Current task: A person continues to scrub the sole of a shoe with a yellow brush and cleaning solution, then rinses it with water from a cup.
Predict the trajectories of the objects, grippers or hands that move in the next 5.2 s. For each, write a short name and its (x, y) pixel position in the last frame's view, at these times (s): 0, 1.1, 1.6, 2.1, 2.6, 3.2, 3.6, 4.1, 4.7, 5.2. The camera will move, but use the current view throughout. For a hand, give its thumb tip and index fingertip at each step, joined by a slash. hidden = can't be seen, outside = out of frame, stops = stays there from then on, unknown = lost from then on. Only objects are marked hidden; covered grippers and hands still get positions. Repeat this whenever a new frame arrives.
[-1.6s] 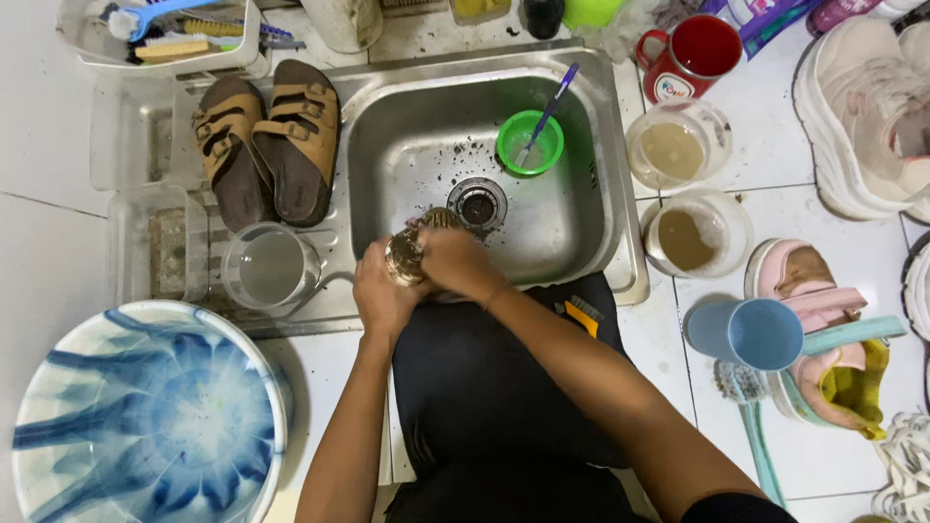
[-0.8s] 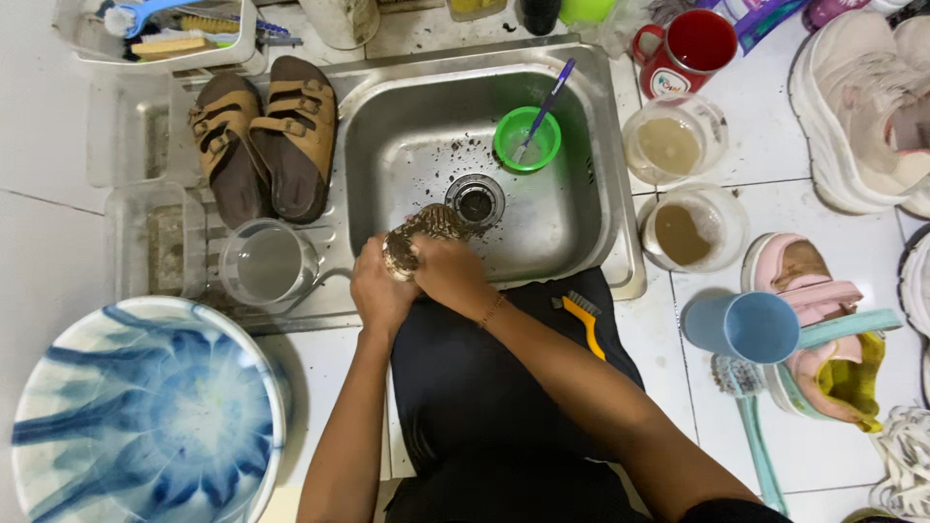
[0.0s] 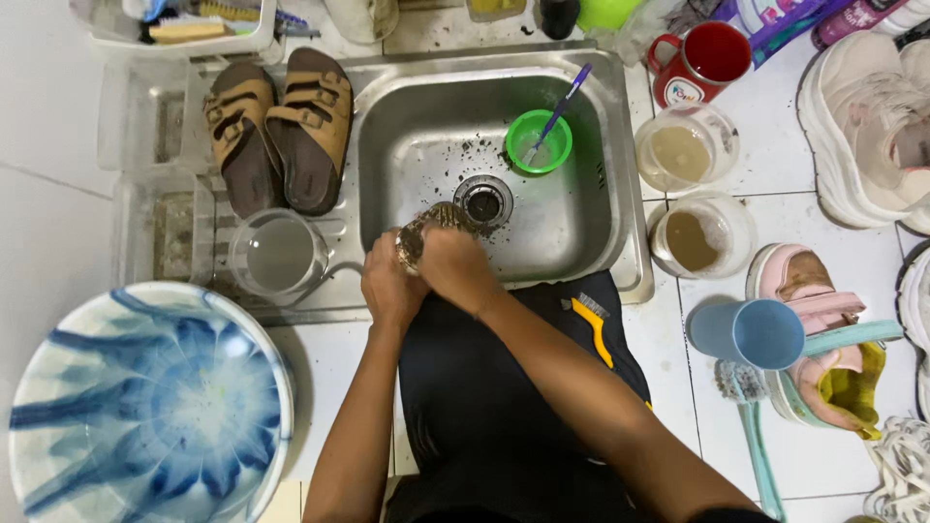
right hand: (416, 244)/(422, 255) (416, 261)/(426, 262) (417, 265)/(432, 267) (422, 264)/(429, 265) (420, 257)/(436, 265) (430, 237)/(461, 253) (421, 262)/(439, 266) (435, 249)/(447, 261) (422, 257)/(442, 275) (423, 239)/(433, 259)

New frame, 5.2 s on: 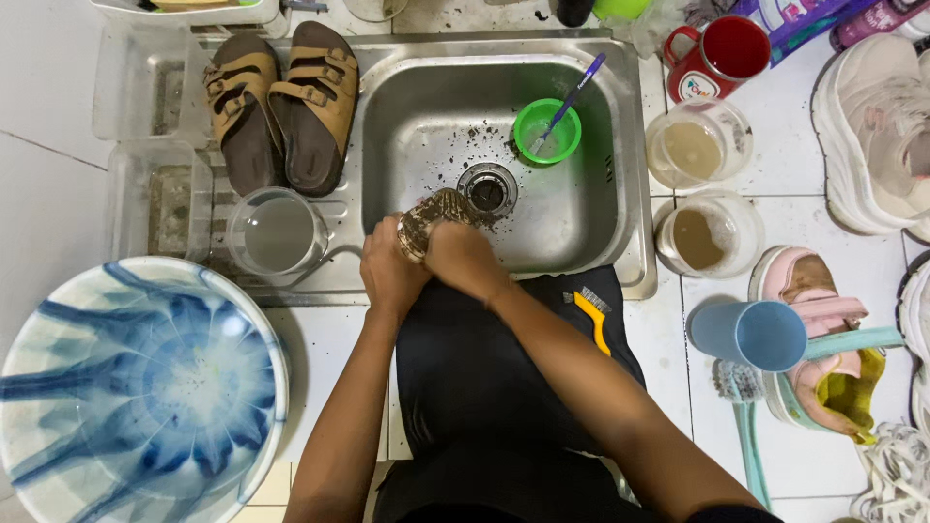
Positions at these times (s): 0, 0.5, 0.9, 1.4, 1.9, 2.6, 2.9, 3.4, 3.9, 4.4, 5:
right hand: (426, 227)/(435, 248) (433, 225)/(446, 240) (420, 249)/(434, 246) (458, 219)/(462, 231) (453, 217)/(457, 222) (444, 218)/(443, 222) (435, 226)/(436, 227) (441, 230)/(440, 227) (438, 223)/(441, 230) (462, 203)/(460, 208) (456, 214)/(458, 215)

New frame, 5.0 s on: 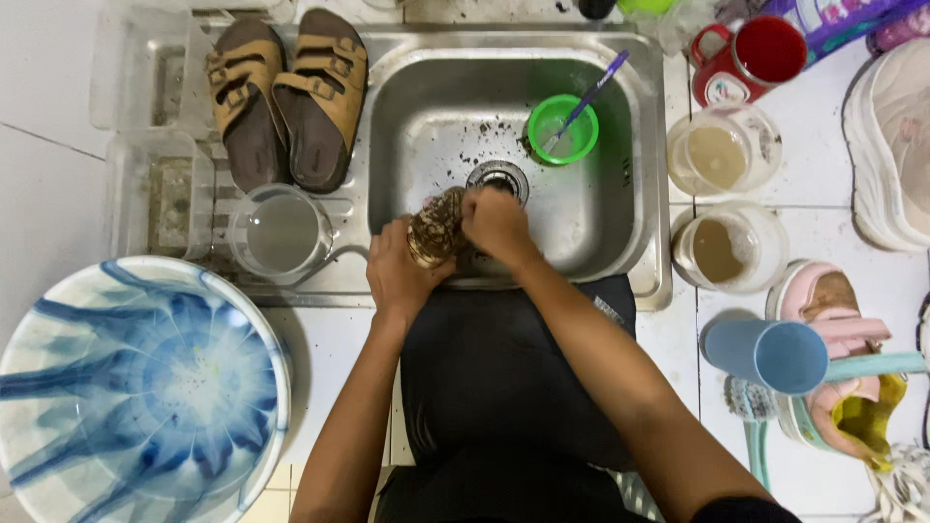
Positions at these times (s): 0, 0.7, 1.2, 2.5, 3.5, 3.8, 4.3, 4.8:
small shoe with muddy patterned sole: (439, 227) (446, 225) (446, 226) (447, 223) (458, 225) (458, 233) (460, 246) (454, 254)
thin metal pick: hidden hidden hidden hidden (500, 178) (511, 249) (533, 385) (543, 412)
right hand: (466, 215)/(467, 216) (470, 218)/(465, 218) (469, 220)/(465, 222) (456, 231)/(449, 231) (497, 178)/(488, 175) (524, 259)/(529, 254) (536, 362)/(550, 329) (733, 340)/(854, 374)

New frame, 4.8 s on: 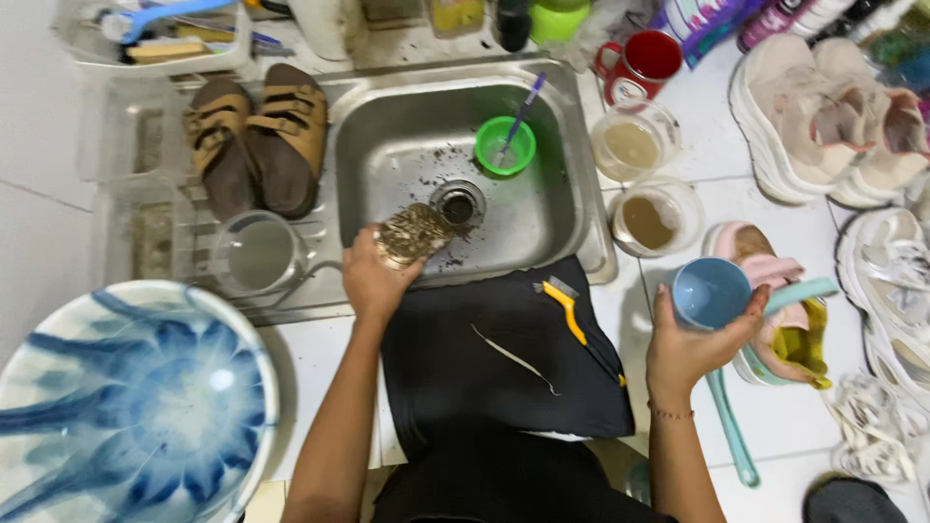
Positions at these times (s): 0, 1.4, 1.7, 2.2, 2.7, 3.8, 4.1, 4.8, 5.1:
small shoe with muddy patterned sole: (413, 235) (370, 232) (370, 232) (370, 232) (370, 232) (403, 221) (415, 219) (381, 226) (394, 221)
blue plastic cup: (709, 298) (451, 173) (458, 185) (467, 180) (444, 190) (194, 362) (211, 365) (438, 148) (445, 192)
left hand: (422, 263)/(380, 232) (453, 192)/(455, 192) (443, 195)/(448, 195) (440, 150)/(441, 164) (453, 177)/(397, 163) (408, 234)/(354, 219) (421, 246)/(362, 208) (395, 255)/(362, 199) (380, 233)/(380, 203)
right hand: (667, 286)/(764, 291) (491, 198)/(411, 123) (484, 218)/(435, 147) (519, 158)/(501, 152) (495, 163)/(461, 175) (216, 425)/(161, 442) (213, 428)/(164, 459) (430, 203)/(416, 78) (448, 220)/(404, 138)

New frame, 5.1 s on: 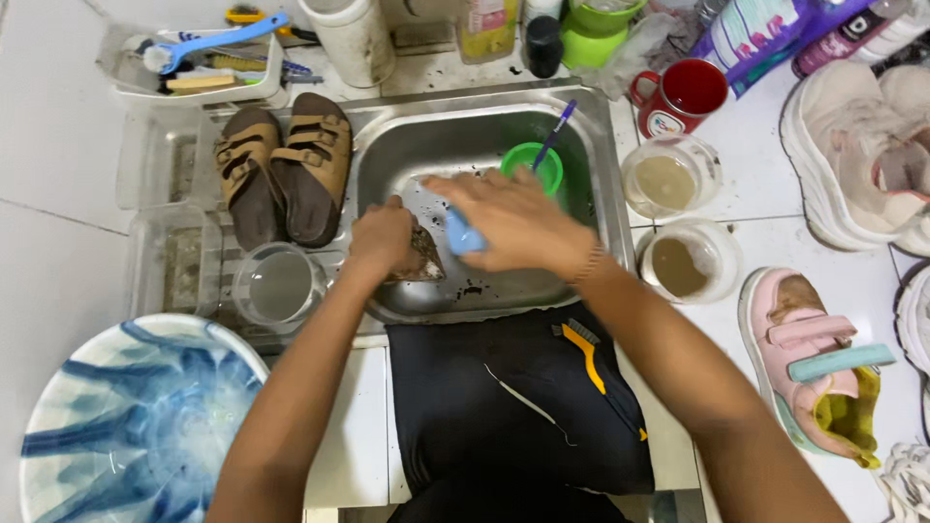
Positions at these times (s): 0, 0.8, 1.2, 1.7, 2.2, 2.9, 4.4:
small shoe with muddy patterned sole: (416, 253) (438, 249) (434, 252) (458, 253) (463, 233) (435, 241) (441, 253)
blue plastic cup: (466, 228) (485, 220) (485, 205) (546, 235) (546, 243) (528, 252) (473, 234)
left hand: (404, 256)/(405, 225) (416, 187)/(423, 162) (428, 228)/(447, 202) (433, 197)/(444, 182) (441, 225)/(428, 180) (424, 218)/(422, 211) (461, 216)/(443, 181)
right hand: (468, 258)/(426, 175) (479, 255)/(448, 167) (482, 241)/(456, 141) (518, 270)/(527, 173) (516, 272)/(540, 181) (508, 283)/(525, 193) (475, 260)/(441, 158)

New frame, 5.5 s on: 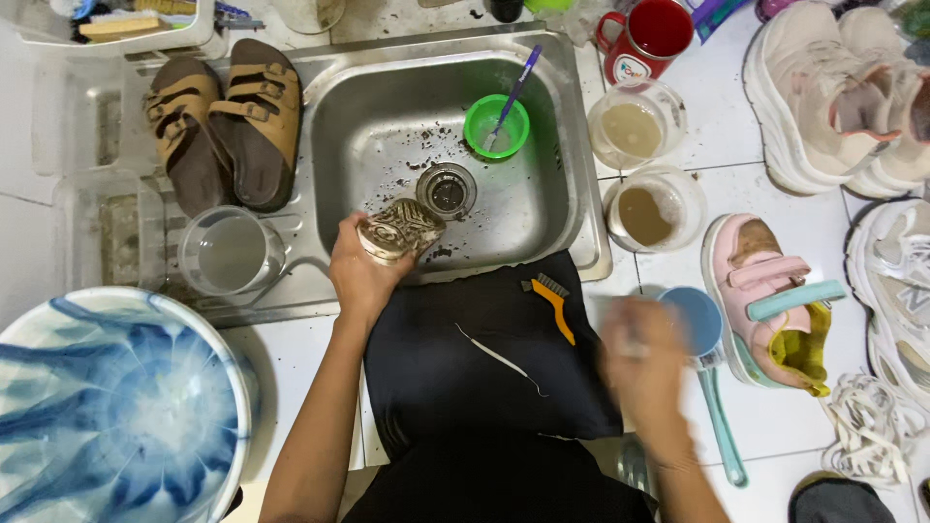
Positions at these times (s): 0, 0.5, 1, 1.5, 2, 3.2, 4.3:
small shoe with muddy patterned sole: (401, 231) (420, 225) (404, 232) (389, 247) stops
yellow and black brush: (562, 323) (689, 250) (712, 203) (444, 223) (445, 222) (439, 184) (422, 207)
left hand: (412, 255)/(365, 216) (425, 273)/(373, 235) (422, 284)/(355, 260) (422, 279)/(369, 248) stops
right hand: (618, 323)/(616, 310) (672, 247)/(679, 228) (666, 207)/(684, 200) (408, 234)/(427, 238) (399, 216)/(426, 235) (395, 184)/(429, 207) (387, 213)/(413, 226)

